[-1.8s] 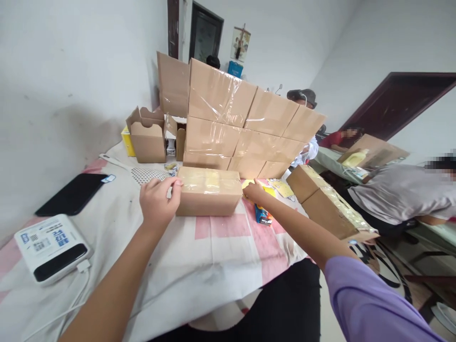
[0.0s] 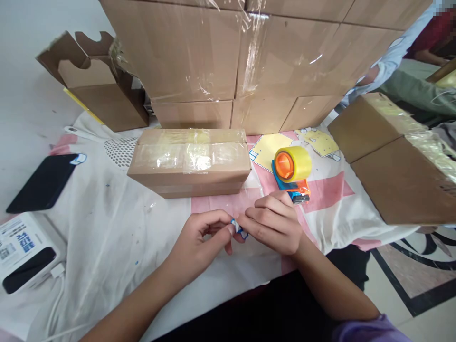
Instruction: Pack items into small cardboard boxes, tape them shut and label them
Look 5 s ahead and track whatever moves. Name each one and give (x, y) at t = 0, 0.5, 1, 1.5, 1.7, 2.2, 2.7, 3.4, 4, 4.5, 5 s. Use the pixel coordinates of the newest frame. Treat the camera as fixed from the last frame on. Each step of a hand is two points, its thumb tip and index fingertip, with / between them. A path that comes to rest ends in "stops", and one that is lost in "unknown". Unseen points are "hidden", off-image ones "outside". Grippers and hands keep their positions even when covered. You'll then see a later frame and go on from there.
small blue-edged white label: (239, 229) (232, 224) (229, 221) (225, 215) (224, 218) (213, 217) (230, 215) (225, 207) (224, 214) (224, 212) (225, 209)
small blue-edged white label: hidden hidden (241, 217) (271, 163) (268, 141) (266, 155) stops
left hand: (240, 226)/(240, 240) (232, 222)/(231, 238) (223, 217)/(223, 233) (219, 214)/(216, 228) (217, 217)/(216, 230) (206, 218)/(204, 231) (221, 214)/(224, 225) (218, 218)/(222, 215) (215, 216)/(223, 217) (212, 211)/(219, 215) (208, 207)/(214, 213)
right hand: (243, 221)/(235, 222) (245, 215)/(236, 219) (249, 213)/(246, 215) (279, 164)/(276, 167) (274, 140)/(274, 143) (266, 146)/(272, 144) (239, 212)/(240, 227) (236, 214)/(236, 230) (234, 218)/(232, 230) (236, 215)/(232, 226) (236, 213)/(233, 224)

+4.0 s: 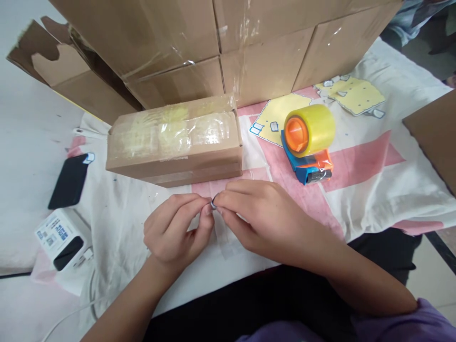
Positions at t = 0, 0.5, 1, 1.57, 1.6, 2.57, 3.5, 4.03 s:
small blue-edged white label: (213, 203) (213, 200) (214, 197) (223, 192) (227, 186) hidden (244, 192) (235, 162)
left hand: (204, 206)/(211, 207) (200, 201)/(206, 205) (195, 197)/(201, 203) (190, 195)/(196, 201) (189, 194)/(195, 201) (205, 211)/(211, 220) (192, 194)/(188, 192) (167, 179)/(158, 157)
right hand: (223, 208)/(223, 221) (227, 204)/(224, 216) (228, 201)/(225, 214) (230, 191)/(239, 206) (234, 185)/(243, 201) (267, 109)/(275, 97) (246, 187)/(250, 193) (237, 161)/(235, 164)

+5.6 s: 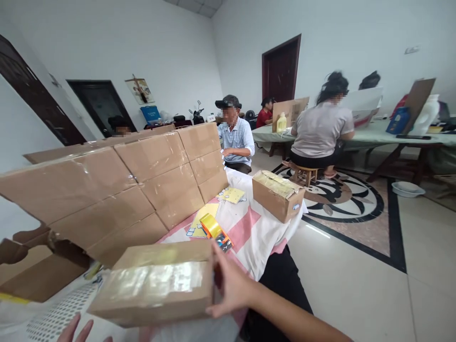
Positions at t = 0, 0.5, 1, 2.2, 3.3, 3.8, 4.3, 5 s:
taped small cardboard box: (157, 283) (338, 226) hidden (265, 186) stops
small cardboard box with notched flaps: (36, 266) (36, 266) (36, 266) (34, 259) (162, 264) (127, 286) (121, 284) (135, 285)
yellow snack box: (11, 298) (11, 298) (11, 298) (11, 298) (11, 298) (3, 272) outside hidden
right hand: (207, 327)/(211, 243) (363, 260)/(390, 225) unknown

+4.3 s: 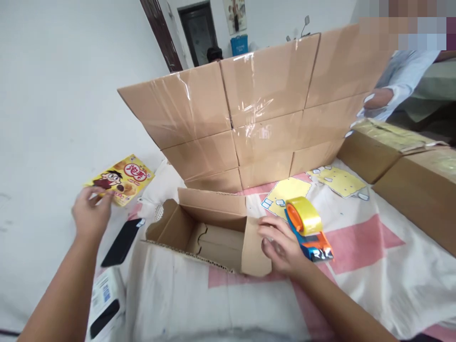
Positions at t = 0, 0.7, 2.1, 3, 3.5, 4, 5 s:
small cardboard box with notched flaps: (207, 235) (232, 274) (242, 256) (237, 248) (235, 252) (238, 258) (236, 237)
yellow snack box: (121, 181) hidden (236, 245) (236, 245) (236, 245) (236, 245) hidden
right hand: (265, 239)/(256, 231) (285, 257)/(282, 268) (302, 232)/(297, 227) (275, 235)/(268, 217) (278, 238)/(273, 213) (279, 239)/(282, 206) (308, 215)/(310, 206)

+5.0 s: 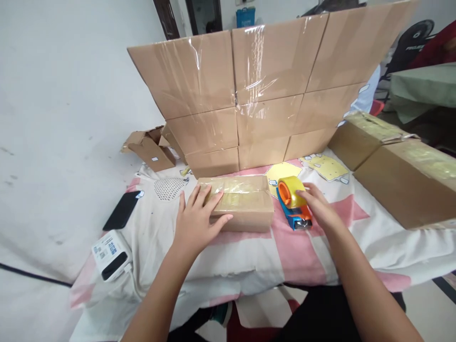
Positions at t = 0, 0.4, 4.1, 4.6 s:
small cardboard box with notched flaps: (234, 202) (228, 199) (220, 197) (220, 197)
left hand: (227, 215)/(221, 193) (224, 216)/(218, 194) outside (280, 247)/(276, 230)
right hand: (296, 190)/(298, 184) (292, 201)/(287, 195) (287, 194)/(280, 194) (294, 192)/(283, 198)

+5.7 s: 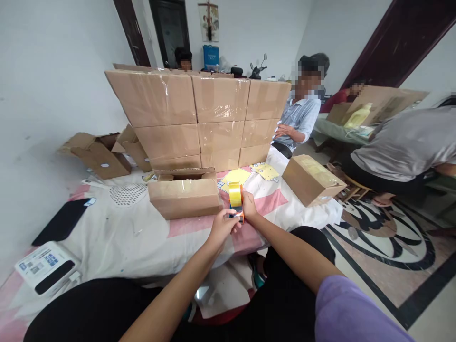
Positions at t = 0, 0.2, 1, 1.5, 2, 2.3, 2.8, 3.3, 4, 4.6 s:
orange and blue tape dispenser with yellow tape: (236, 201) (233, 205) (237, 208) (238, 210) (241, 205) (245, 202) (225, 221) (236, 208) (232, 203) (238, 199)
left hand: (243, 215)/(238, 214) (236, 218)/(232, 219) (237, 228)/(235, 227) (242, 229)/(236, 238) (242, 236)/(234, 233) (228, 231)/(225, 234) (227, 231)/(218, 209) (233, 237)/(225, 234) (231, 235)/(230, 247) (232, 236)/(230, 249)
right hand: (241, 186)/(239, 199) (239, 189)/(234, 201) (246, 194)/(243, 207) (246, 193)/(243, 207) (251, 189)/(248, 201) (254, 187)/(251, 200) (225, 220)/(219, 222) (238, 198)/(233, 203) (235, 196)/(232, 204) (242, 192)/(239, 198)

